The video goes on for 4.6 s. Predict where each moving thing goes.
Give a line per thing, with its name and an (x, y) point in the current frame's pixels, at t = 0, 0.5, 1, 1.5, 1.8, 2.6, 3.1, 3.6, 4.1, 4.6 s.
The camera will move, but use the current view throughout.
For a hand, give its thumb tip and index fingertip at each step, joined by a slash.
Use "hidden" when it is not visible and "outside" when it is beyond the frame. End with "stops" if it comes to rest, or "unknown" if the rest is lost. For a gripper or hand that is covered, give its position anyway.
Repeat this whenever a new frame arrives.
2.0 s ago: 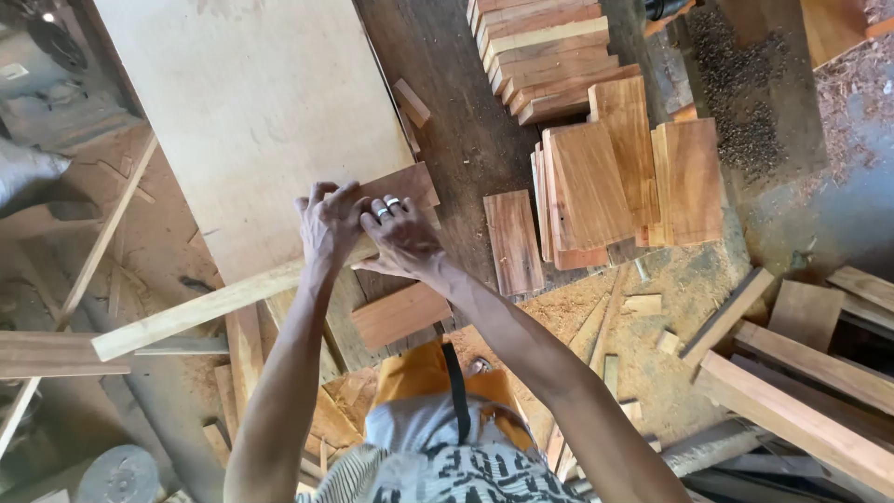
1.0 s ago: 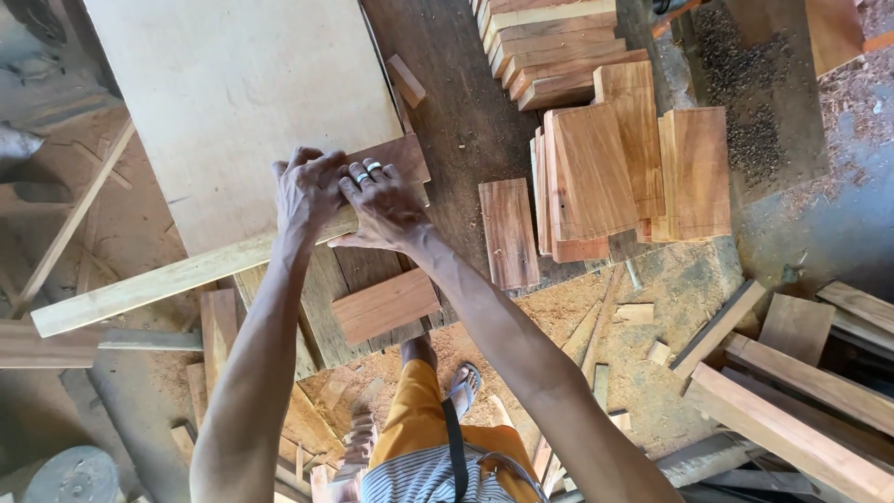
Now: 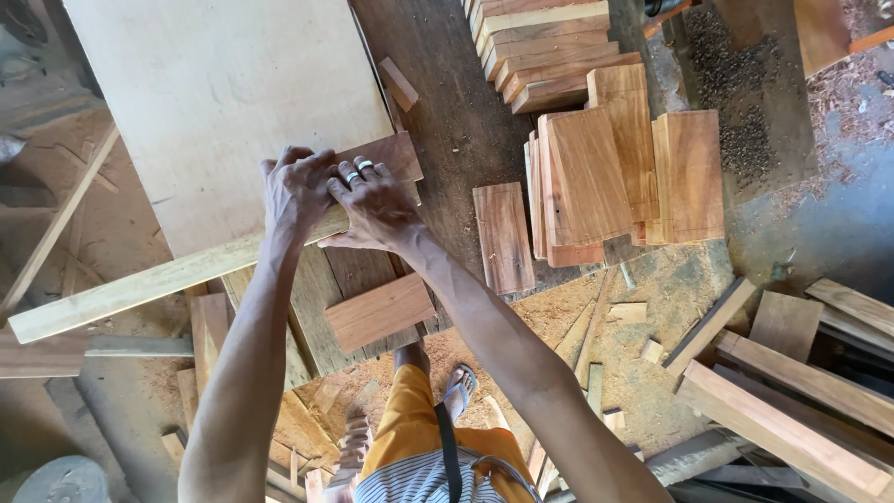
plywood saw sled with wooden fence: (226, 95) (227, 93) (230, 91) (222, 79) (216, 74) (205, 49) (196, 20) outside (197, 83) (240, 140)
dark reddish wood block: (366, 166) (366, 167) (368, 165) (364, 157) (360, 153) (356, 135) (347, 115) (333, 91) (364, 202) (355, 198)
left hand: (332, 172)/(331, 154) (331, 170)/(329, 154) (328, 169)/(330, 156) (326, 153)/(328, 148) (322, 147)/(326, 143) (315, 126)/(319, 124) (309, 106)/(312, 104) (299, 77)/(303, 76) (346, 193)/(343, 185) (337, 200)/(336, 186)
right hand: (324, 251)/(338, 177) (324, 251)/(335, 175) (321, 250)/(338, 177) (322, 245)/(335, 165) (320, 238)/(335, 157) (310, 219)/(329, 139) (302, 199)/(320, 119) (292, 168)/(313, 95) (337, 271)/(353, 211) (463, 306)/(465, 301)

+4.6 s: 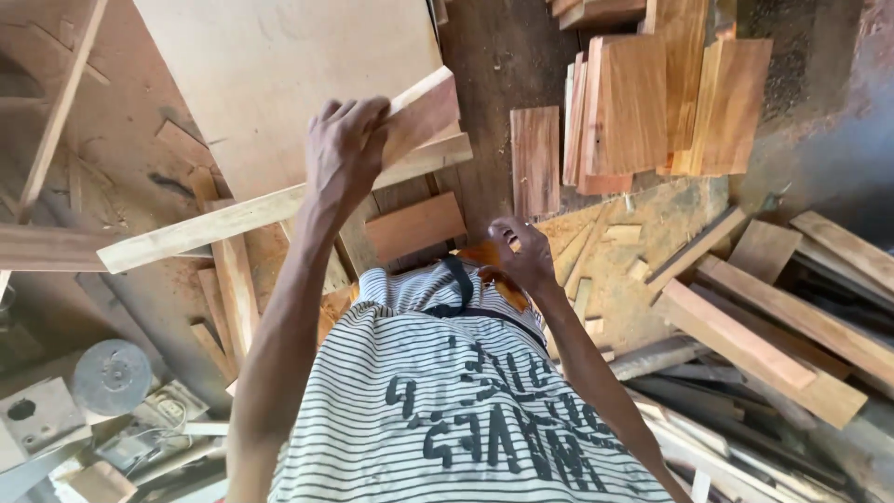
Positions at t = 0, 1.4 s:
dark reddish wood block: (405, 123) (426, 223)
left hand: (388, 124)/(387, 109) (399, 254)/(401, 206)
right hand: (494, 231)/(494, 225) (458, 240)/(451, 189)

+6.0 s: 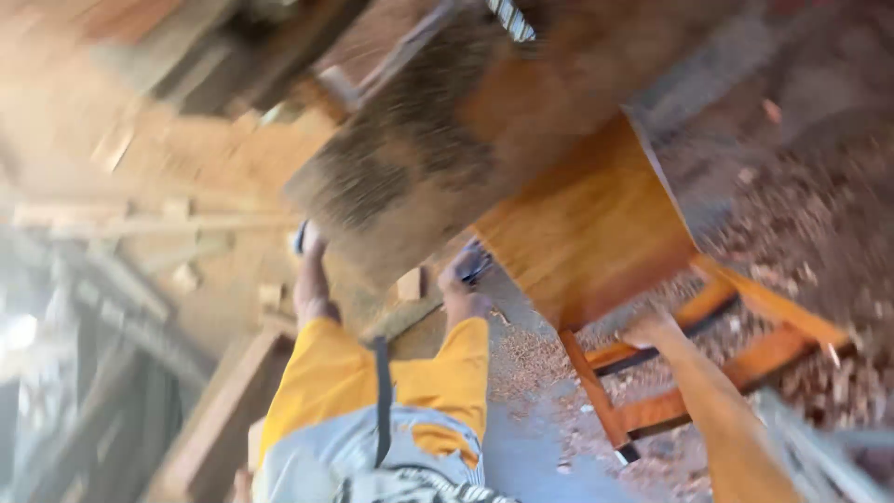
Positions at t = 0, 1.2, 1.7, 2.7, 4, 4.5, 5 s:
dark reddish wood block: hidden outside outside outside (147, 172) stops
salmon-colored wood block: hidden outside outside outside (187, 173) stops
varnished wooden chair: (615, 258) (379, 402) (290, 384) (88, 181) (140, 189) stops
left hand: (249, 470)/(250, 473) outside outside outside (81, 120)/(128, 108) outside unknown
right hand: (620, 334)/(633, 333) outside/(321, 488) (194, 451)/(212, 457) outside/(21, 255) (134, 192)/(138, 208) outside outside

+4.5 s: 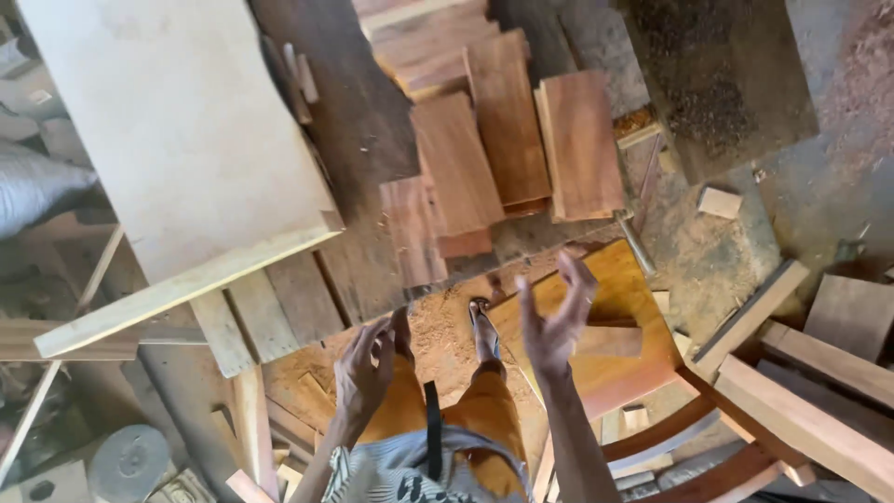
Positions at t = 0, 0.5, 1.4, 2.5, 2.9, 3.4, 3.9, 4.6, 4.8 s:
plywood saw sled with wooden fence: (161, 119) (161, 119) (141, 126) (162, 134) (159, 128) (159, 131) (146, 123) (122, 100) (113, 94)
orange-brown wood block: (455, 163) (349, 209) (263, 202) (277, 184) (275, 174) (280, 172) (274, 166) (271, 154) (267, 150)
left hand: (391, 334)/(389, 318) (275, 261)/(244, 219) (238, 223)/(229, 193) (256, 247)/(232, 192) (254, 238)/(228, 180) (254, 239)/(228, 179) (246, 228)/(224, 175) (244, 218)/(220, 158) (242, 213)/(216, 152)
right hand: (521, 271)/(567, 250) (363, 247)/(368, 177) (250, 258)/(235, 199) (282, 246)/(237, 171) (280, 229)/(235, 160) (280, 229)/(235, 159) (276, 225)/(234, 154) (270, 214)/(229, 141) (269, 209)/(227, 136)

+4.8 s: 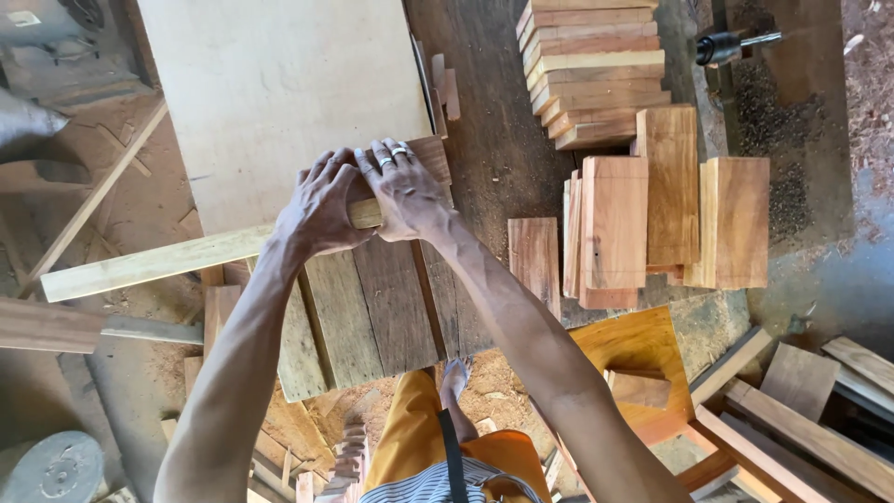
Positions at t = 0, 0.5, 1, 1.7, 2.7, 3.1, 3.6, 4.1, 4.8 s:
plywood saw sled with wooden fence: (282, 84) (272, 60) (268, 25) (264, 34) (291, 73) (291, 73) (285, 60) (289, 83) (291, 87)
orange-brown wood block: (395, 169) (392, 156) (385, 136) (382, 146) (301, 155) (304, 172) (373, 183) (394, 188) (399, 186)
left hand: (368, 234)/(355, 164) (364, 220)/(351, 148) (359, 198)/(348, 129) (363, 210)/(351, 139) (304, 184)/(296, 185) (266, 198)/(281, 141) (345, 208)/(347, 171) (355, 205)/(358, 169) (351, 198)/(359, 165)
right hand: (384, 231)/(365, 148) (381, 214)/(361, 131) (374, 197)/(355, 114) (376, 199)/(356, 122) (386, 235)/(335, 199) (382, 248)/(339, 199) (352, 250)/(354, 166) (359, 257)/(372, 163) (359, 248)/(373, 161)

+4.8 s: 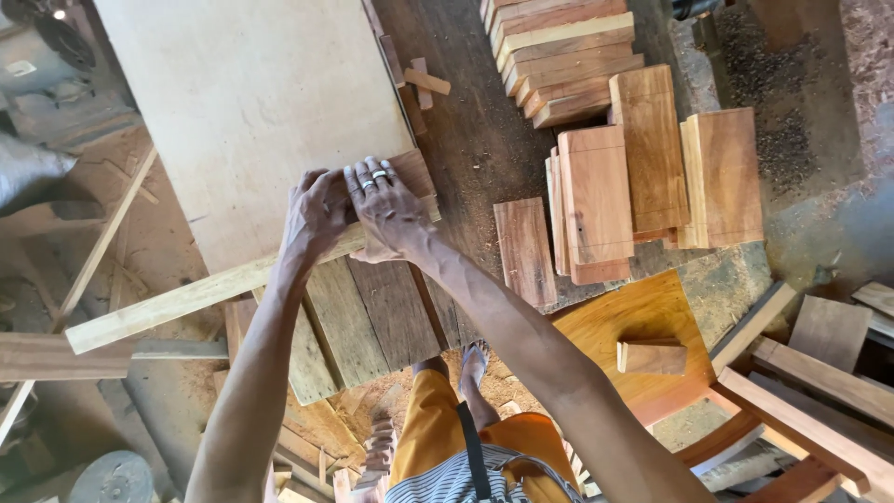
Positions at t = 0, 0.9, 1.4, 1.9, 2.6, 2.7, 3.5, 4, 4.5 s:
plywood saw sled with wooden fence: (254, 105) (246, 93) (244, 86) (236, 66) (220, 33) (221, 31) (237, 64) (280, 136) (280, 136)
orange-brown wood block: (381, 186) (374, 177) (369, 164) (363, 146) (350, 112) (349, 108) (401, 202) (538, 354) (611, 401)
left hand: (336, 203)/(340, 170) (343, 198)/(333, 164) (337, 187)/(328, 150) (332, 171)/(324, 134) (321, 139)/(314, 103) (319, 136)/(312, 101) (353, 214)/(348, 188) (504, 382)/(504, 366) (550, 286)/(512, 250)
right hand: (351, 251)/(352, 165) (342, 237)/(352, 160) (337, 230)/(348, 148) (331, 212)/(345, 131) (320, 179)/(332, 100) (318, 173)/(330, 98) (360, 278)/(363, 205) (476, 385)/(483, 362) (578, 377)/(575, 379)

